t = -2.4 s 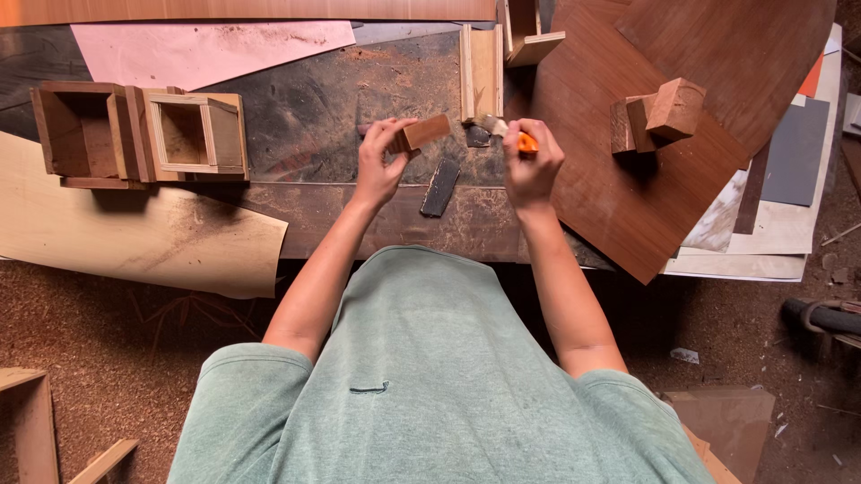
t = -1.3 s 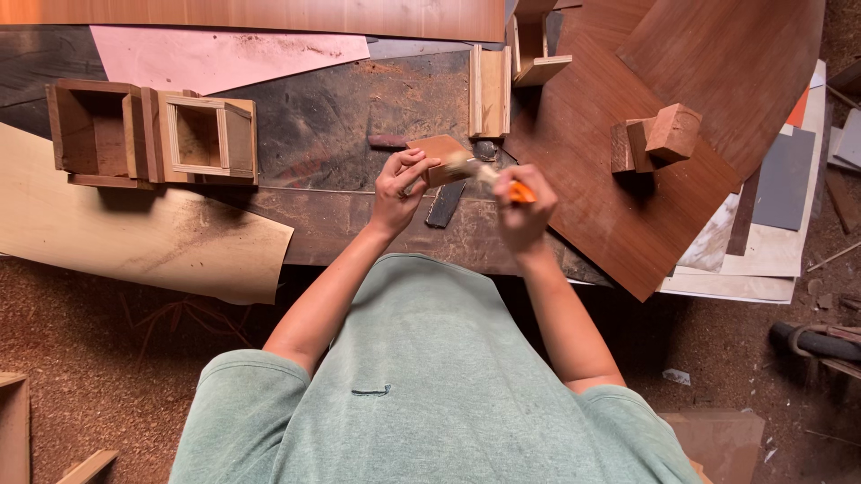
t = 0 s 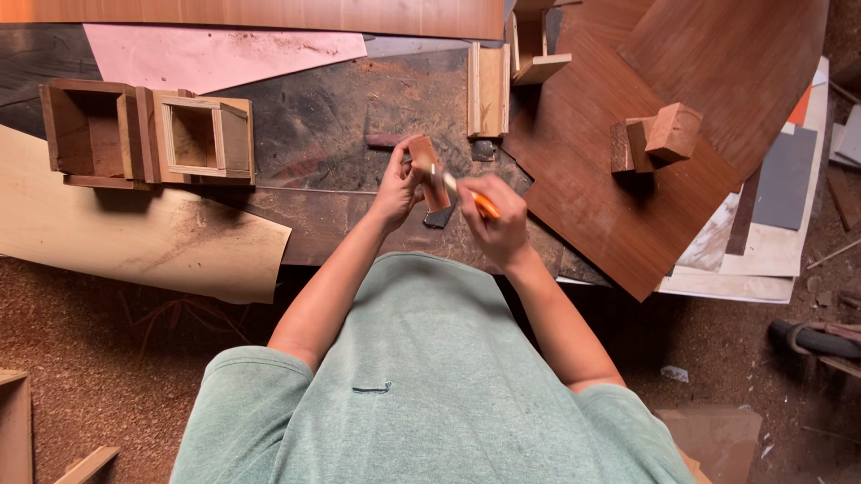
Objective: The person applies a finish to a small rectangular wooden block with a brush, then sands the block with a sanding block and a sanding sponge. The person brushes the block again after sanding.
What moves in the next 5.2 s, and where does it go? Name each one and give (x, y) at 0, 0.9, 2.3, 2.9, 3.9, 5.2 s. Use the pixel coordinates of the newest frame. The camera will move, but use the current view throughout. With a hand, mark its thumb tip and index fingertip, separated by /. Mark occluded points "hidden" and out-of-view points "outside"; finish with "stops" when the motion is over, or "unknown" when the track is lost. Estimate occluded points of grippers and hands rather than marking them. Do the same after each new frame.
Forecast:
paintbrush with orange-tipped handle: (464, 194) (488, 213) (451, 230) (447, 231) (538, 225) (464, 179)
left hand: (416, 166)/(419, 139) (390, 147)/(427, 150) (393, 162)/(405, 150) (388, 154)/(413, 142) (387, 175)/(429, 160) (403, 145)/(425, 140)
right hand: (464, 190)/(463, 188) (498, 214)/(490, 215) (455, 220)/(457, 225) (448, 218)/(451, 225) (557, 217)/(549, 223) (473, 168)/(472, 171)

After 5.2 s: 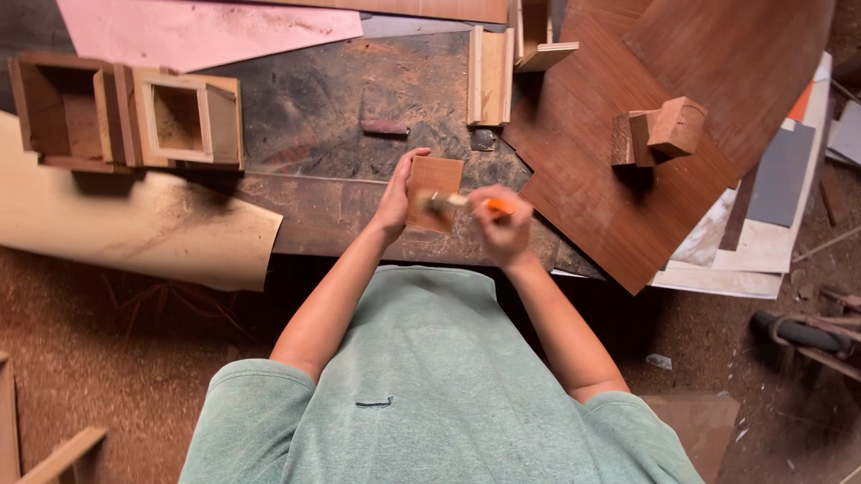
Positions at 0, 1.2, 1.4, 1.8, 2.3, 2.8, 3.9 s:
paintbrush with orange-tipped handle: (467, 203) (493, 179) (479, 180) (483, 183) (494, 170) stops
curled maroon sandpaper: (385, 128) (385, 128) (385, 128) (385, 128) (385, 128) (433, 133) (441, 202)
left hand: (405, 160)/(428, 152) (446, 191)/(422, 167) (448, 190)/(433, 166) (435, 185)/(422, 160) (428, 187)/(417, 161) (435, 208)/(414, 181) (440, 223)/(440, 217)
right hand: (475, 197)/(475, 197) (501, 190)/(499, 173) (479, 198)/(479, 182) (471, 200)/(475, 181) (469, 191)/(473, 175) (433, 157)/(439, 151) (437, 229)/(442, 215)

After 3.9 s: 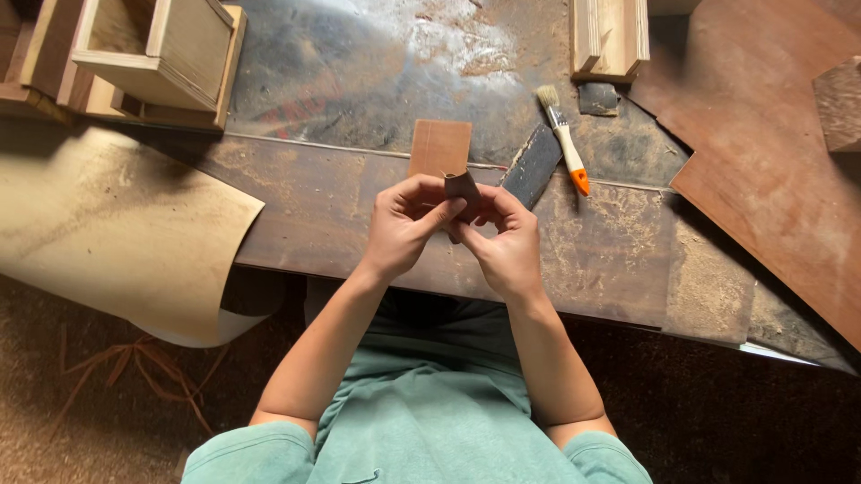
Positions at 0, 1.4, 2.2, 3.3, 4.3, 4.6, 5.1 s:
small rectangular wooden block: (440, 152) (440, 152) (440, 152) (443, 162) stops
curled maroon sandpaper: (461, 196) (455, 207) (445, 216) (444, 180) (447, 132) (447, 148) (451, 141)
left hand: (456, 205)/(458, 194) (440, 220)/(443, 185) (442, 220)/(434, 190) (442, 207)/(419, 145) (440, 216)/(417, 143) (439, 211)/(409, 125) (424, 217)/(412, 132)
right hand: (450, 221)/(461, 192) (441, 226)/(437, 213) (438, 241)/(435, 236) (473, 210)/(449, 175) (482, 166)/(450, 127) (480, 182)/(445, 141) (488, 167)/(446, 139)

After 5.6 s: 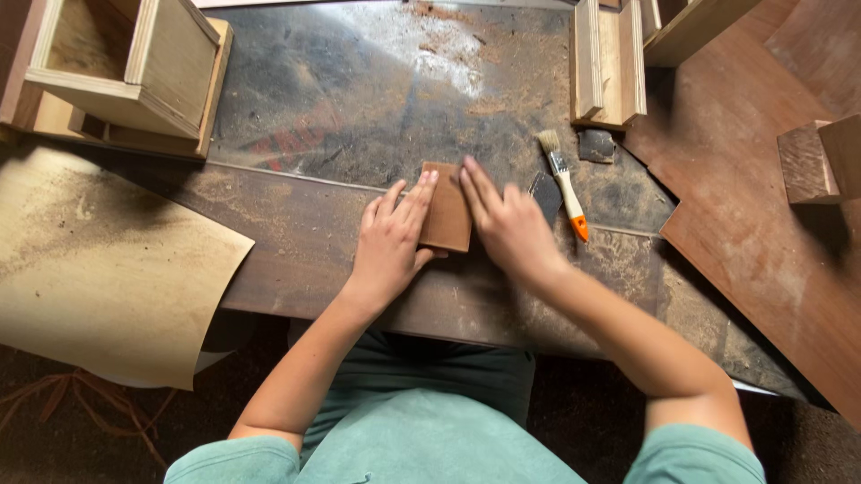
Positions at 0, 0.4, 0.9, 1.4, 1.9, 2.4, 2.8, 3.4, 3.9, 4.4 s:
small rectangular wooden block: (447, 207) (448, 209) (444, 211) (443, 207) (441, 208) (451, 206) (448, 210) (453, 205) (457, 228) (452, 224)
curled maroon sandpaper: (467, 175) (454, 201) (465, 176) (458, 167) (448, 180) (435, 236) (514, 210) (519, 246) (492, 238) (479, 225)
left hand: (436, 257)/(431, 173) (434, 254)/(428, 165) (439, 257)/(426, 168) (435, 254)/(420, 165) (438, 254)/(415, 164) (429, 231)/(421, 158) (432, 270)/(437, 161) (478, 250)/(418, 166) (456, 266)/(437, 192) (454, 264)/(436, 193)
right hand: (500, 207)/(465, 168) (487, 234)/(456, 195) (491, 208)/(464, 168) (478, 199)/(457, 156) (459, 224)/(448, 174) (456, 264)/(428, 226) (543, 254)/(516, 203) (533, 285)/(526, 237) (504, 284)/(496, 235) (478, 272)/(480, 223)

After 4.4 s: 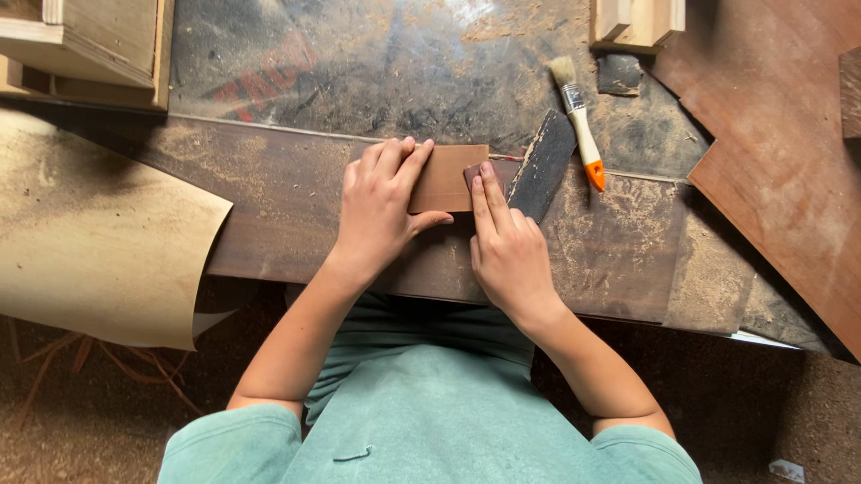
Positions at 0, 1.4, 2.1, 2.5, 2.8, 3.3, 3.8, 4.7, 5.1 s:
curled maroon sandpaper: (478, 176) (474, 150) (473, 177) (488, 191) (507, 186) (495, 191) (492, 132) (485, 148) (491, 197)
right hand: (477, 230)/(479, 174) (483, 187)/(475, 144) (479, 219)/(472, 177) (475, 199)/(501, 162) (502, 186)/(508, 181) (483, 190)/(508, 191) (482, 130)/(507, 141) (475, 150)/(500, 150) (480, 192)/(503, 186)

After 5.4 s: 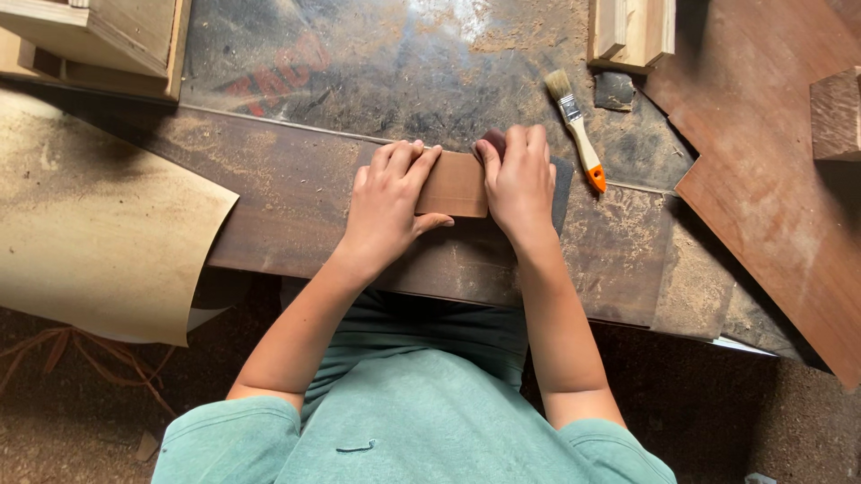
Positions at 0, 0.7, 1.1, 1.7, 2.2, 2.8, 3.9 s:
small rectangular wooden block: (449, 183) (442, 183) (452, 183) (449, 184) (452, 191) (457, 212) (450, 220)
curled maroon sandpaper: (491, 144) (483, 144) (486, 205) (481, 200) (513, 127) (504, 202) (476, 202)
left hand: (449, 225)/(435, 146) (448, 228)/(434, 147) (449, 228)/(435, 147) (448, 228)/(432, 148) (454, 234)/(435, 147) (471, 206)/(432, 145) (460, 204)/(421, 183)
right hand: (480, 144)/(500, 142) (476, 141)/(497, 140) (479, 204)/(499, 204) (476, 197)/(500, 198) (517, 117)/(532, 128) (510, 187)/(513, 208) (482, 185)/(492, 201)

